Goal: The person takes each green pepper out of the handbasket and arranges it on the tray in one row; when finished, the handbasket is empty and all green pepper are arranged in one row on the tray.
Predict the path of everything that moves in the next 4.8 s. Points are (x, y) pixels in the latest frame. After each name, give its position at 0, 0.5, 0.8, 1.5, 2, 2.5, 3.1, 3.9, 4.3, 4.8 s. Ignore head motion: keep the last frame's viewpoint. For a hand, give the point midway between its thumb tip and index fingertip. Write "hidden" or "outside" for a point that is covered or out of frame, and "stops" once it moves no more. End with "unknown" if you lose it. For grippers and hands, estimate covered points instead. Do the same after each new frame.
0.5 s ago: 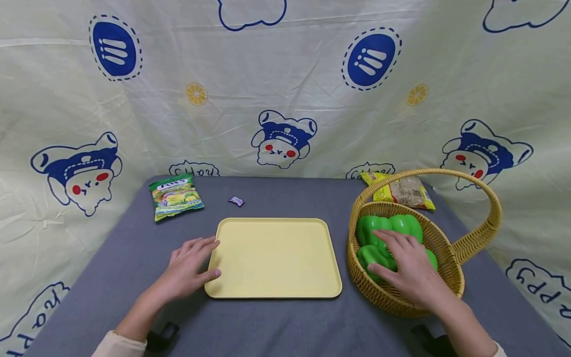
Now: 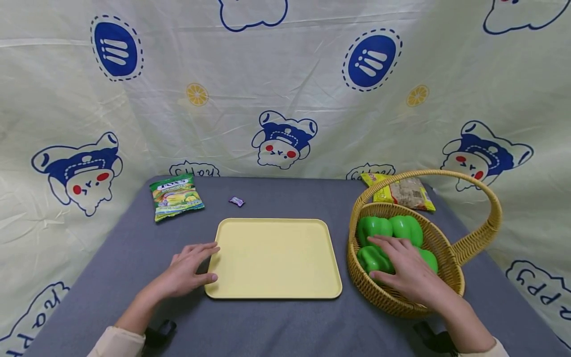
green bell pepper: (375, 262) (374, 262) (374, 261) (375, 262) (377, 260) (379, 253) (358, 246) (314, 237) (294, 240) (271, 244)
right hand: (377, 254) (375, 258) (375, 259) (376, 258) (380, 255) (384, 247) (367, 241) (325, 233) (306, 235) (285, 238)

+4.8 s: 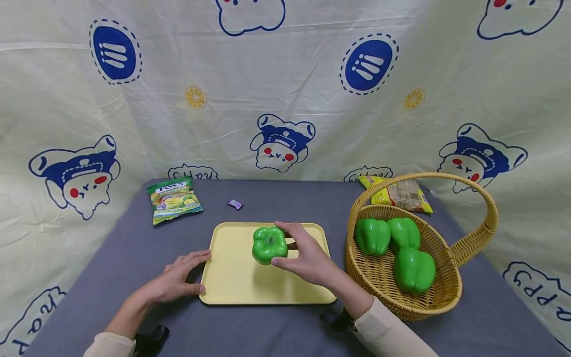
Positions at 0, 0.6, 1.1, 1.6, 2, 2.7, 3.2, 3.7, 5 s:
green bell pepper: (269, 246) (243, 257) (226, 262) (218, 264) (214, 264) stops
right hand: (283, 241) (258, 252) (241, 259) (232, 260) (228, 259) (233, 255) (262, 248) (302, 246) (378, 246)

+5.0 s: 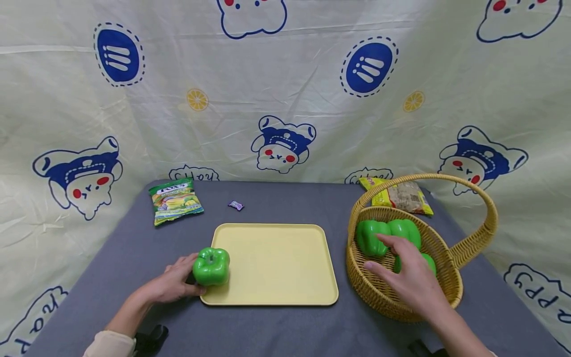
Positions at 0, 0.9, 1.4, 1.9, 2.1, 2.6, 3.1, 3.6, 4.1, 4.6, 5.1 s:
green bell pepper: (416, 270) (413, 270) (412, 270) (409, 271) (405, 271) (401, 270) (401, 268) (400, 268) (402, 266) (403, 260) (392, 254)
right hand: (378, 247) (412, 251) (416, 257) (410, 259) (406, 261) (399, 259) (400, 259) (400, 259) (403, 258) (405, 250) (401, 244)

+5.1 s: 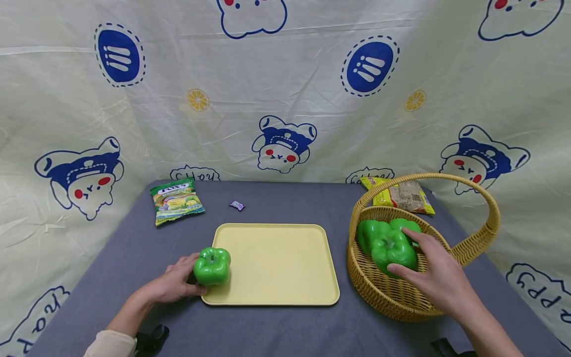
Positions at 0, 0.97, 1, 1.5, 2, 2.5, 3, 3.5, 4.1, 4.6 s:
green bell pepper: (393, 254) (341, 254) (340, 254) (312, 254) (290, 257) (272, 261) (258, 263) (253, 264) (248, 262) (248, 262)
right hand: (402, 244) (355, 249) (352, 249) (324, 250) (302, 253) (285, 255) (273, 257) (266, 260) stops

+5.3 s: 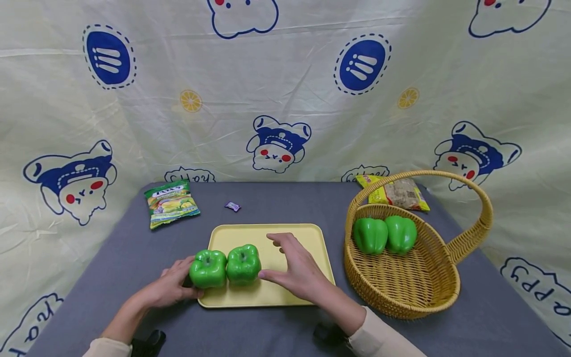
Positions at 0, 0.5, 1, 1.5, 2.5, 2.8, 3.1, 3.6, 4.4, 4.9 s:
right hand: (273, 253) (295, 248) (317, 242) (341, 233) (373, 221) (378, 215) (382, 208) (381, 208) (378, 218) (378, 223)

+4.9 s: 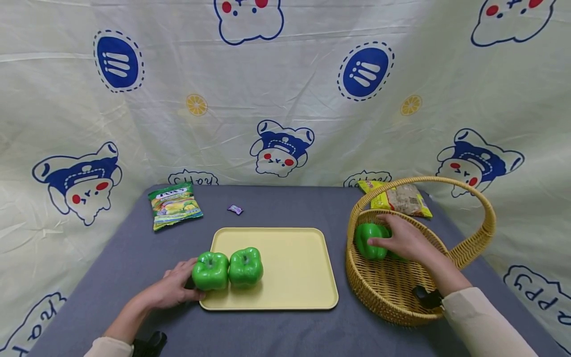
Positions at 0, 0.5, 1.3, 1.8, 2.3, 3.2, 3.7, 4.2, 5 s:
green bell pepper: (371, 241) (371, 243) (368, 248) (371, 256) (370, 255) (372, 249) (371, 249) (371, 243) (374, 230)
right hand: (380, 227) (378, 231) (374, 239) (373, 244) (374, 241) (375, 237) (374, 238) (376, 233) (384, 221)

